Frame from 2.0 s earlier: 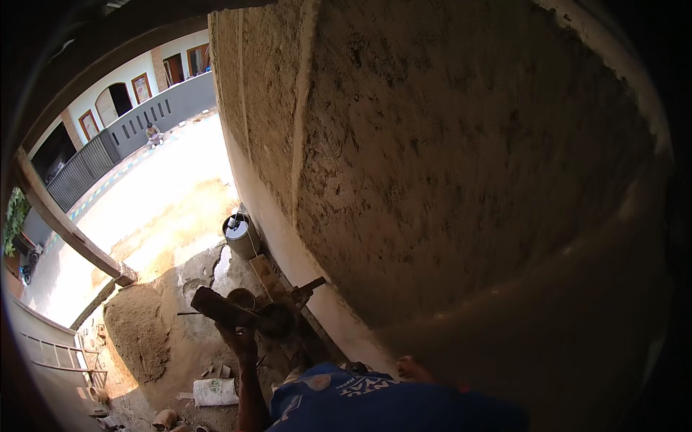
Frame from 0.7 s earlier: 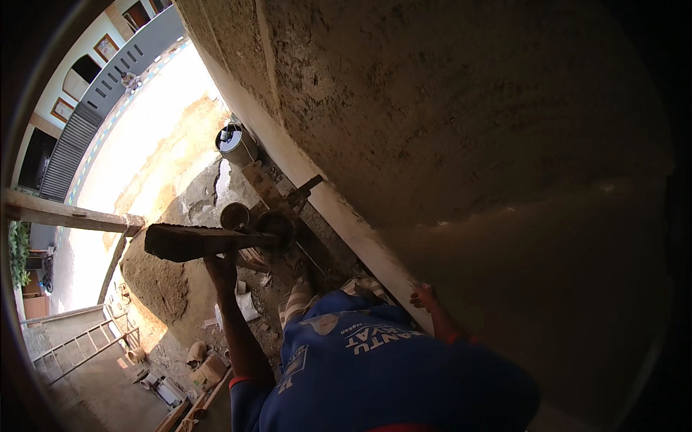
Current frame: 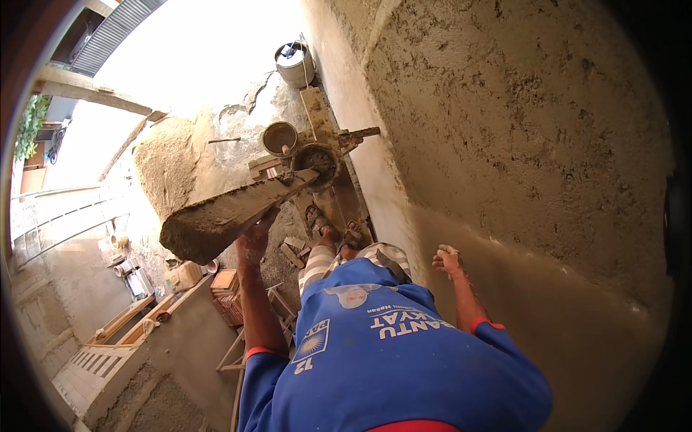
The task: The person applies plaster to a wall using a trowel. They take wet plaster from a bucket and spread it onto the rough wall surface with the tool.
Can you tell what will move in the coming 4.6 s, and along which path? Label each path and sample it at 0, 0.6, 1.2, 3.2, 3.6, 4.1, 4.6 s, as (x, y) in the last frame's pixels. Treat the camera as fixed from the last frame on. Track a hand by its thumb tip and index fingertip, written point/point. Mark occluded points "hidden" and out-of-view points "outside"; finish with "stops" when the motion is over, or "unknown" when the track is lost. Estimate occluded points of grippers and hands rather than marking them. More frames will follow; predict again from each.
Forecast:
long wooden screed board: (240, 208) (232, 249) (241, 226) (263, 229) (249, 234) (226, 221) (198, 208)
wooden-handled trowel: (287, 152) (287, 152) (281, 152) (313, 183) (321, 166) (317, 181) (345, 169)
left hand: (274, 211)/(269, 202) (251, 251)/(243, 244) (242, 261)/(208, 262) (279, 204)/(261, 188) (271, 218)/(258, 208) (266, 205)/(245, 190) (237, 192)/(219, 171)
right hand: (439, 250)/(439, 246) (415, 214)/(416, 210) (293, 156)/(295, 147) (332, 225)/(326, 202) (329, 191)/(333, 181) (331, 201)/(331, 189) (354, 198)/(357, 184)

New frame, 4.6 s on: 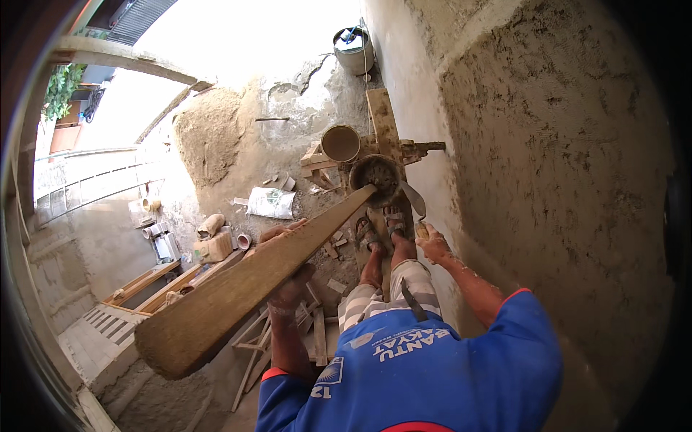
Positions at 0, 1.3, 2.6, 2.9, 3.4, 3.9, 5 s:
long wooden screed board: (257, 275) (304, 257) (151, 291) (123, 213) (122, 323) (199, 346) (220, 66)
wooden-handled trowel: (419, 216) (380, 191) (439, 326) (436, 337) (431, 244) (427, 295) (474, 275)
left hand: (307, 259)/(285, 229) (253, 307)/(261, 278) (169, 314)/(181, 256) (232, 278)/(174, 233) (286, 310)/(221, 244) (159, 382)/(135, 344) (290, 47)/(235, 26)
right hand: (418, 239)/(422, 222) (390, 223)/(386, 210) (358, 247)/(357, 196) (348, 230)/(349, 186) (369, 201)/(364, 157) (364, 271)/(369, 243) (444, 260)/(449, 254)

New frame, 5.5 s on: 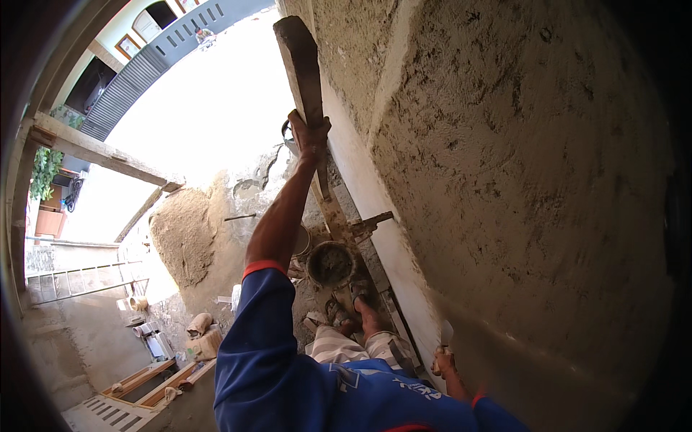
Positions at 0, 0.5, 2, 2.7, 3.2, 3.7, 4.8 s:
long wooden screed board: (310, 113) (350, 98) (322, 200) stops
wooden-handled trowel: (446, 343) (438, 340) (421, 318) (421, 324) (411, 317) (321, 288) (284, 281)
mortar-caked plaster bucket: (331, 265) (331, 265) (331, 265) (331, 265) (344, 269) stops
left hand: (321, 122)/(295, 115) (358, 116)/(328, 103) (290, 373)/(286, 372) (324, 286)/(316, 284) (356, 290)/(349, 288) (314, 309)/(312, 308) (304, 265)/(294, 256)
right hand: (433, 353)/(436, 351) (428, 351)/(432, 347) (422, 333)/(426, 327) (426, 333)/(431, 333) (415, 328)/(417, 328) (320, 306)/(323, 302) (286, 277)/(283, 280)

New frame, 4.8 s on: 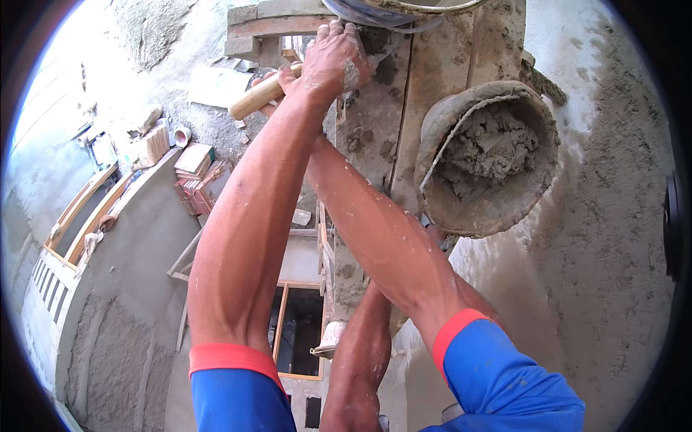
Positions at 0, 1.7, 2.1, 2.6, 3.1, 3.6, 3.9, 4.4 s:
wooden-handled trowel: (279, 84) (520, 280) (529, 268) (533, 235) (535, 121) (532, 110) (542, 109) (555, 127)
blue and white water bucket: (402, 11) (402, 11) (402, 11) (402, 11) outside outside outside outside
left hand: (366, 61)/(345, 23) (356, 151)/(353, 146) (458, 229)/(451, 200) outside/(344, 5) (365, 6)/(349, 7) outside outside outside/(311, 9)
right hand: (291, 73)/(277, 79) (492, 318)/(506, 299) (505, 308)/(524, 284) (520, 269)/(538, 246) (542, 136)/(533, 135) (532, 117)/(526, 120) (542, 113)/(534, 118) (555, 136)/(555, 138)

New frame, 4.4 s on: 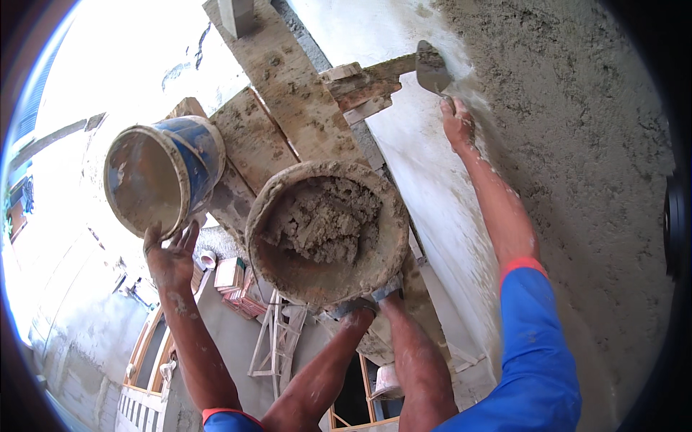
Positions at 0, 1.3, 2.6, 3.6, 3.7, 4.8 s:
wooden-handled trowel: (439, 91) (454, 323) (419, 288) (414, 273) (413, 271) (382, 270)
blue and white water bucket: (162, 176) (253, 414) (343, 345) (337, 332) (335, 331) (218, 372)
left hand: (159, 224)/(170, 219) (252, 407)/(222, 376) (346, 373)/(326, 350) (339, 330)/(329, 318) (333, 330)/(323, 319) (248, 394)/(223, 369)
right hand: (443, 102)/(450, 100) (434, 373)/(448, 343) (397, 327)/(413, 291) (390, 316)/(407, 280) (387, 316)/(405, 281) (387, 294)/(399, 275)

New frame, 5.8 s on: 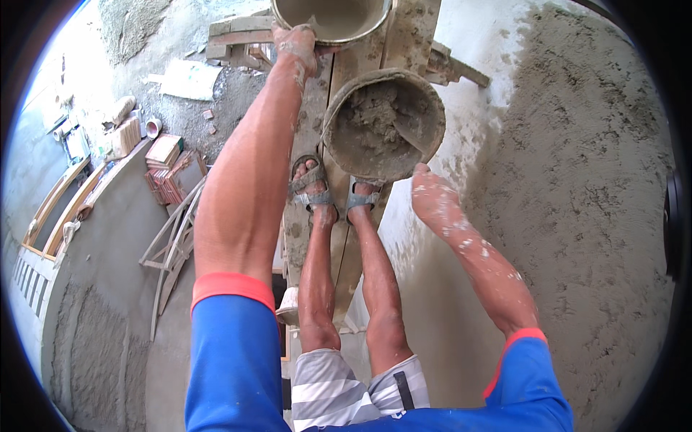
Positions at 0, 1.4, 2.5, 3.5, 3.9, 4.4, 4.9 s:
wooden-handled trowel: (418, 149) (408, 145) (422, 89) (422, 133) (403, 131) (403, 142) (395, 140)
blue and white water bucket: (331, 15) (336, 29) stops
left hand: (313, 25)/(301, 19) (331, 131)/(333, 127) (338, 126)/(343, 122) (337, 130)/(343, 126) (337, 134)/(335, 126) (343, 181)/(331, 171) (337, 155)/(331, 143)
right hand: (415, 187)/(420, 173) (418, 175)/(423, 167) (437, 118)/(440, 111) (417, 156)/(426, 150) (409, 154)/(410, 149) (400, 167)/(401, 162) (391, 170)/(395, 170)

